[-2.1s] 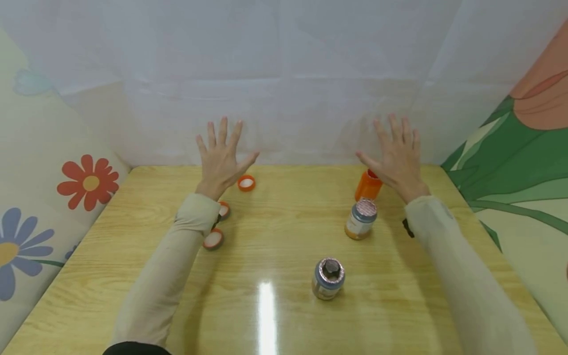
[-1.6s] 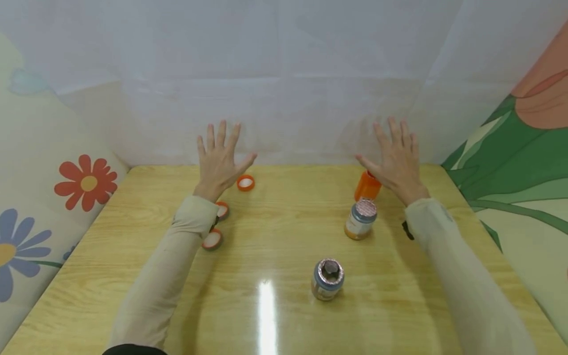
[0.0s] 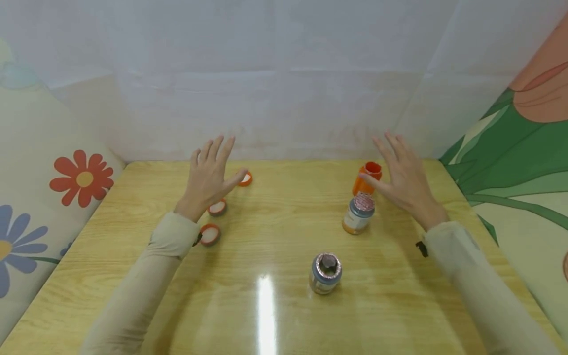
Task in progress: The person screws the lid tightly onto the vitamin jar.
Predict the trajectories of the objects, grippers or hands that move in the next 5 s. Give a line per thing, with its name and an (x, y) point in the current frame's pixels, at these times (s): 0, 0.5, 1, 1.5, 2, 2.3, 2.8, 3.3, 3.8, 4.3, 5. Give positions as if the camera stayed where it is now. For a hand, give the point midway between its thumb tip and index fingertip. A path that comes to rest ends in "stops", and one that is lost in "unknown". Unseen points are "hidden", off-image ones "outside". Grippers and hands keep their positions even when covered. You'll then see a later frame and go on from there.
left hand: (241, 154) (237, 163) (234, 170) (230, 176) (225, 179) (223, 182) (220, 187) (219, 190) (216, 197) (214, 203) (210, 212)
right hand: (370, 155) (365, 168) (363, 175) (359, 186) (355, 194) (352, 201) (348, 210) (346, 222) (344, 235) (339, 243) (336, 251)

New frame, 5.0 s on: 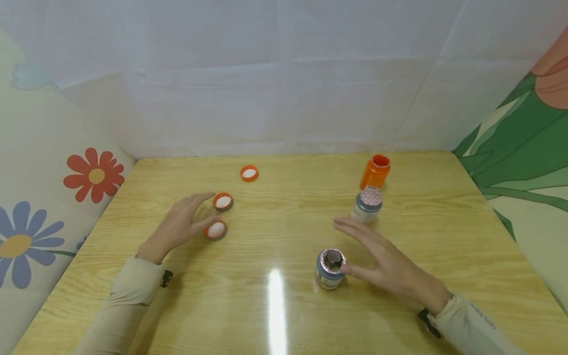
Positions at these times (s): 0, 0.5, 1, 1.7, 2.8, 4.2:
left hand: (216, 208) (215, 212) (213, 216) (217, 228) (215, 229) (219, 223)
right hand: (341, 247) (338, 251) (334, 258) (330, 269) (329, 271) (329, 275)

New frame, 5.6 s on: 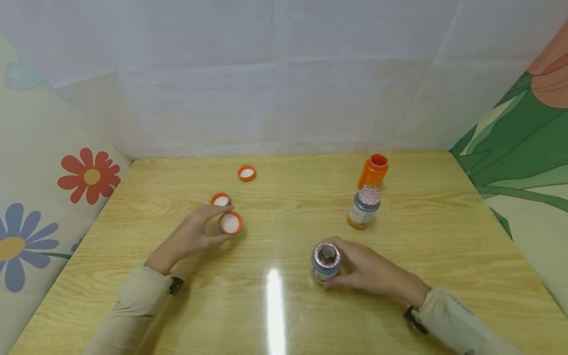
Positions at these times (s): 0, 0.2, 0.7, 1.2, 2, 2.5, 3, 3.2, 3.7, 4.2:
grey lid with orange rim: (231, 224) (234, 225) (242, 228) (250, 231) (259, 234) (264, 235) (271, 237) (274, 237) (279, 237) (280, 238)
vitamin jar with torn foil seal: (325, 263) (324, 263) (321, 262) (320, 262) (319, 262) (319, 261) (319, 259) (319, 258) (315, 256) (314, 255)
left hand: (230, 226) (234, 229) (243, 232) (251, 233) (261, 238) (266, 241) (273, 242) (277, 242) (283, 242) (284, 242)
right hand: (323, 269) (323, 269) (320, 268) (318, 267) (317, 269) (317, 268) (318, 265) (318, 265) (314, 262) (314, 261)

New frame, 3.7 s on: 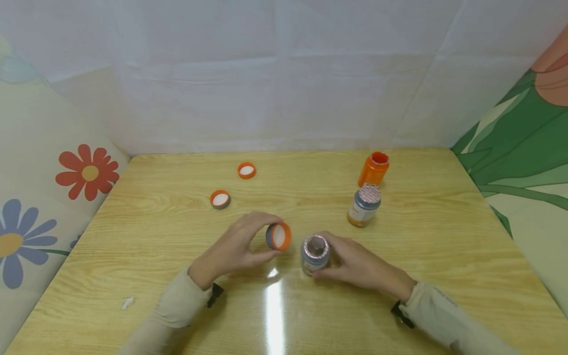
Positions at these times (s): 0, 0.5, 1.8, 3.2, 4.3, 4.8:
grey lid with orange rim: (279, 236) (280, 237) (286, 238) (295, 241) (290, 245) (290, 245)
left hand: (282, 240) (283, 240) (290, 243) (299, 245) stops

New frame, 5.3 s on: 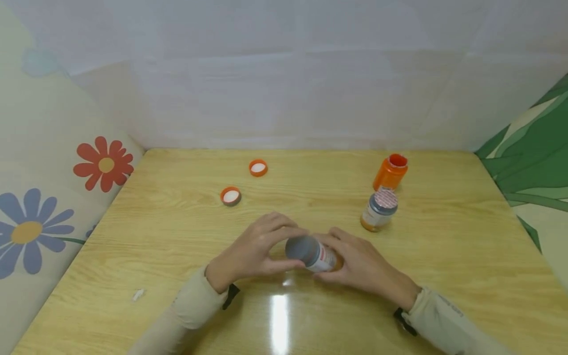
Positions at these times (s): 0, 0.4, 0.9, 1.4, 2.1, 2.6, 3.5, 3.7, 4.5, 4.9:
grey lid with orange rim: (299, 249) (299, 250) (299, 252) (305, 256) stops
left hand: (309, 254) (309, 254) (307, 256) (314, 269) (314, 271) (314, 270) (310, 272) (312, 273) stops

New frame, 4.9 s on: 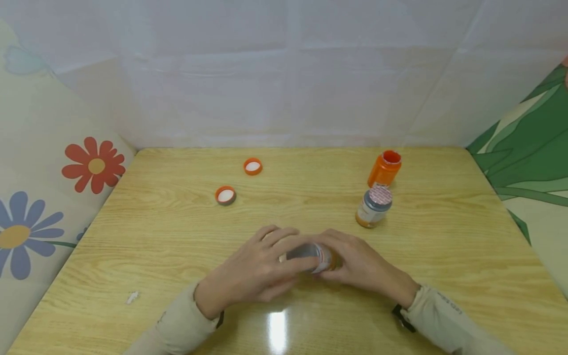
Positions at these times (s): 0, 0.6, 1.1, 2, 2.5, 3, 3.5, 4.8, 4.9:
grey lid with orange rim: (303, 257) (304, 257) (304, 256) (306, 257) (307, 257) (306, 257) (306, 257) (285, 241) (278, 236)
vitamin jar with torn foil seal: (325, 258) (324, 259) (325, 258) (324, 259) (323, 260) (323, 261) (322, 261) (289, 255) (285, 251)
left hand: (310, 272) (312, 267) (306, 269) (314, 266) (316, 269) (315, 263) (312, 268) (292, 245) (285, 239)

